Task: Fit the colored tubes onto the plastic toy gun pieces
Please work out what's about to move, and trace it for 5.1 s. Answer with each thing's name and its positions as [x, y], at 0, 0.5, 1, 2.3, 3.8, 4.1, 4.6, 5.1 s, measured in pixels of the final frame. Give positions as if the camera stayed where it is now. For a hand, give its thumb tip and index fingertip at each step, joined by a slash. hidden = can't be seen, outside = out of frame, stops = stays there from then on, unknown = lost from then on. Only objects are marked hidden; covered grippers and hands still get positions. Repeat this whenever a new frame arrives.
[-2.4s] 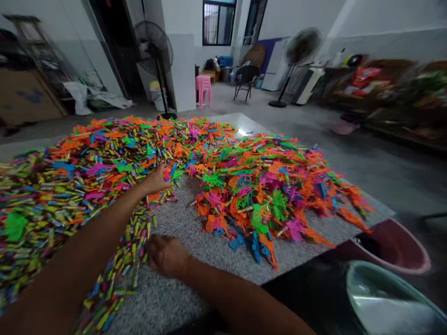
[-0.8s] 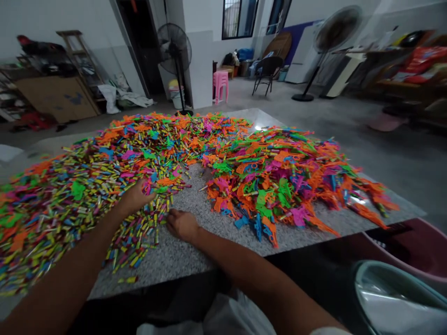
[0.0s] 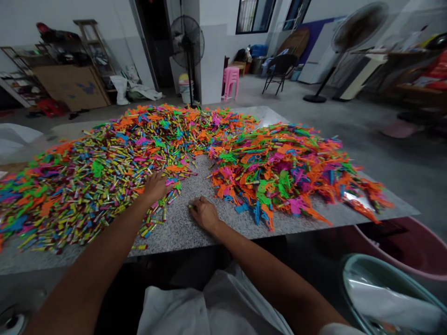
blue toy gun piece: [159, 182] [163, 178] [180, 200] [179, 203] hidden hidden hidden hidden
yellow tube: [191, 206] [198, 198] [190, 196] [190, 203] hidden hidden hidden hidden
orange toy gun piece: [175, 169] [175, 169] [175, 169] [175, 169] [165, 171] [162, 181] [171, 189] [170, 190]
pink tube: hidden hidden hidden hidden hidden [185, 182] [186, 188] [184, 191]
left hand: [172, 185]/[169, 179] [168, 179]/[164, 175] [182, 201]/[181, 196] [184, 204]/[181, 199] [168, 176]/[165, 176] [168, 186]/[164, 183] [177, 188]/[175, 189] [177, 189]/[174, 189]
right hand: [192, 208]/[193, 208] [202, 198]/[203, 197] [191, 196]/[190, 193] [191, 206]/[189, 202] [195, 175]/[195, 175] [182, 181]/[184, 180] [187, 186]/[189, 188] [184, 190]/[184, 193]

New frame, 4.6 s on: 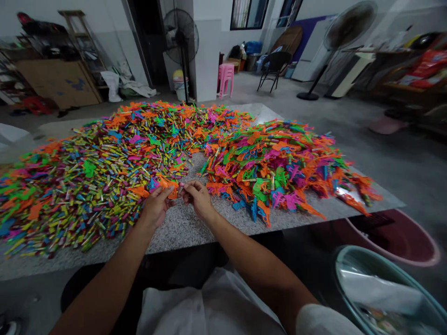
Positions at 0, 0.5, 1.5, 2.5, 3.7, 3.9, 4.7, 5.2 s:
green toy gun piece: hidden hidden hidden hidden [158, 174] [158, 174] [162, 178] [163, 184]
yellow tube: hidden hidden hidden hidden [184, 181] [184, 188] [188, 193] [185, 202]
orange toy gun piece: hidden hidden hidden hidden [173, 191] [174, 192] [177, 197] [175, 204]
left hand: [175, 187]/[173, 187] [174, 188]/[171, 187] [188, 166]/[183, 159] [182, 173]/[184, 166] [166, 175]/[162, 174] [166, 175]/[162, 175] [173, 180]/[166, 179] [172, 184]/[169, 186]
right hand: [185, 185]/[186, 186] [182, 189]/[182, 191] [196, 177]/[194, 179] [207, 179]/[207, 178] [182, 184]/[185, 183] [188, 190]/[187, 189] [192, 195]/[191, 195] [189, 204]/[182, 204]

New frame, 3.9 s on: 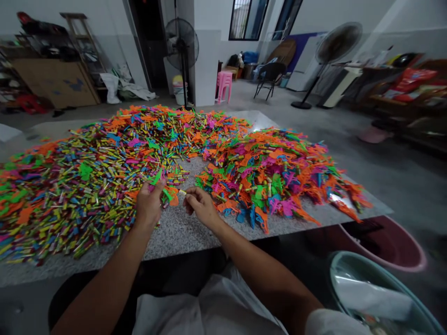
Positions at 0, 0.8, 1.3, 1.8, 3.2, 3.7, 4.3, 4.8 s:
green toy gun piece: [157, 179] [161, 182] [162, 188] [161, 192] [139, 198] [148, 197] [151, 202] hidden
yellow tube: [182, 193] [186, 198] [183, 206] [179, 213] hidden hidden hidden hidden
orange toy gun piece: [172, 196] [175, 202] [173, 208] [171, 212] hidden hidden hidden hidden
pink toy gun piece: hidden hidden hidden hidden [147, 201] [157, 200] [161, 207] [207, 206]
left hand: [165, 179]/[161, 179] [172, 184]/[165, 183] [170, 188]/[167, 190] [167, 193]/[164, 196] [148, 202]/[143, 201] [158, 199]/[153, 198] [163, 203]/[158, 203] [147, 196]/[140, 200]
right hand: [187, 195]/[186, 194] [191, 200]/[189, 199] [187, 209]/[180, 209] [182, 217]/[173, 215] [163, 208]/[165, 206] [171, 208]/[169, 206] [174, 216]/[165, 215] [205, 175]/[202, 177]

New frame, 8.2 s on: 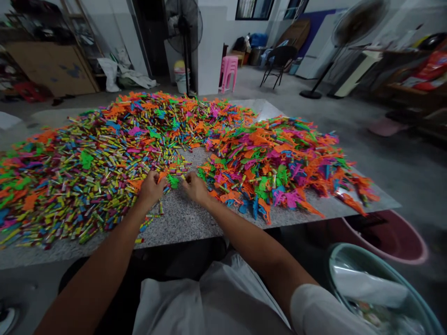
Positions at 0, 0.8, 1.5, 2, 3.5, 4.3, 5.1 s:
yellow tube: [183, 179] [180, 184] [180, 186] [180, 188] hidden hidden hidden
blue toy gun piece: hidden hidden hidden hidden [146, 196] [153, 193] [165, 201]
pink toy gun piece: hidden hidden hidden [172, 200] [172, 200] [162, 198] [171, 207]
left hand: [166, 179]/[161, 180] [172, 183]/[168, 181] [175, 183]/[172, 181] [175, 183]/[170, 182] [154, 197]/[150, 196] [161, 191]/[158, 190] [173, 200]/[170, 200]
right hand: [182, 181]/[184, 180] [180, 185]/[180, 185] [181, 186]/[181, 186] [181, 188]/[181, 190] [168, 191]/[164, 189] [170, 190]/[171, 188] [178, 206]/[180, 203]

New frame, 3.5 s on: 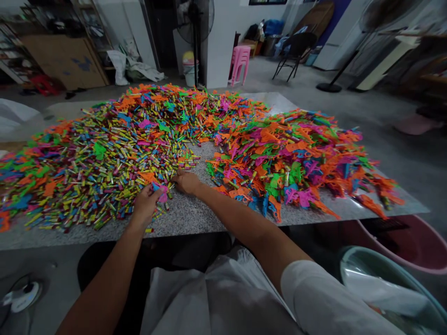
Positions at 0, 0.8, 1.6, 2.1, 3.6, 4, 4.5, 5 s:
blue toy gun piece: [156, 188] [164, 186] [175, 193] hidden hidden hidden hidden hidden
pink toy gun piece: [163, 196] [172, 191] [180, 200] hidden hidden hidden hidden hidden
green toy gun piece: hidden hidden [187, 177] [185, 174] [168, 180] [168, 181] [170, 180] [172, 183]
left hand: [164, 189]/[160, 188] [172, 184]/[169, 183] [183, 193]/[179, 193] [191, 178]/[182, 176] [176, 180]/[173, 181] [176, 180]/[173, 182] [178, 182]/[175, 184] [180, 183]/[177, 185]
right hand: [177, 185]/[173, 182] [180, 184]/[181, 181] [187, 199]/[189, 196] [206, 166]/[203, 167] [184, 181]/[183, 177] [185, 181]/[183, 178] [187, 184]/[184, 178] [186, 191]/[182, 185]

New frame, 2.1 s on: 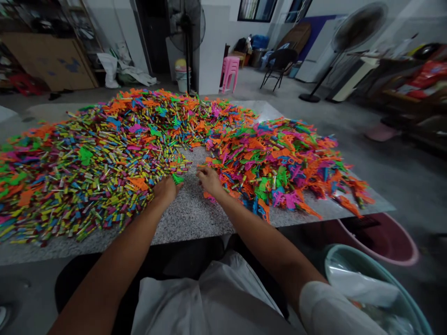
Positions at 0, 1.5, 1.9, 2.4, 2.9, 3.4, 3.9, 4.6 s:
green toy gun piece: [177, 179] [159, 185] [160, 186] [162, 185] [163, 188] hidden hidden hidden
orange toy gun piece: [139, 183] [139, 183] [139, 183] [139, 183] [139, 183] [135, 180] [144, 180] [163, 179]
left hand: [183, 182]/[174, 181] [167, 185]/[165, 185] [167, 185]/[165, 187] [169, 187]/[166, 189] [172, 188]/[168, 190] [144, 180]/[128, 177] unknown
right hand: [198, 171]/[195, 171] [176, 186]/[175, 181] [177, 185]/[174, 183] [179, 189]/[175, 183] [178, 196]/[173, 189] [193, 175]/[190, 174] [175, 192]/[175, 191] [171, 183]/[172, 180]

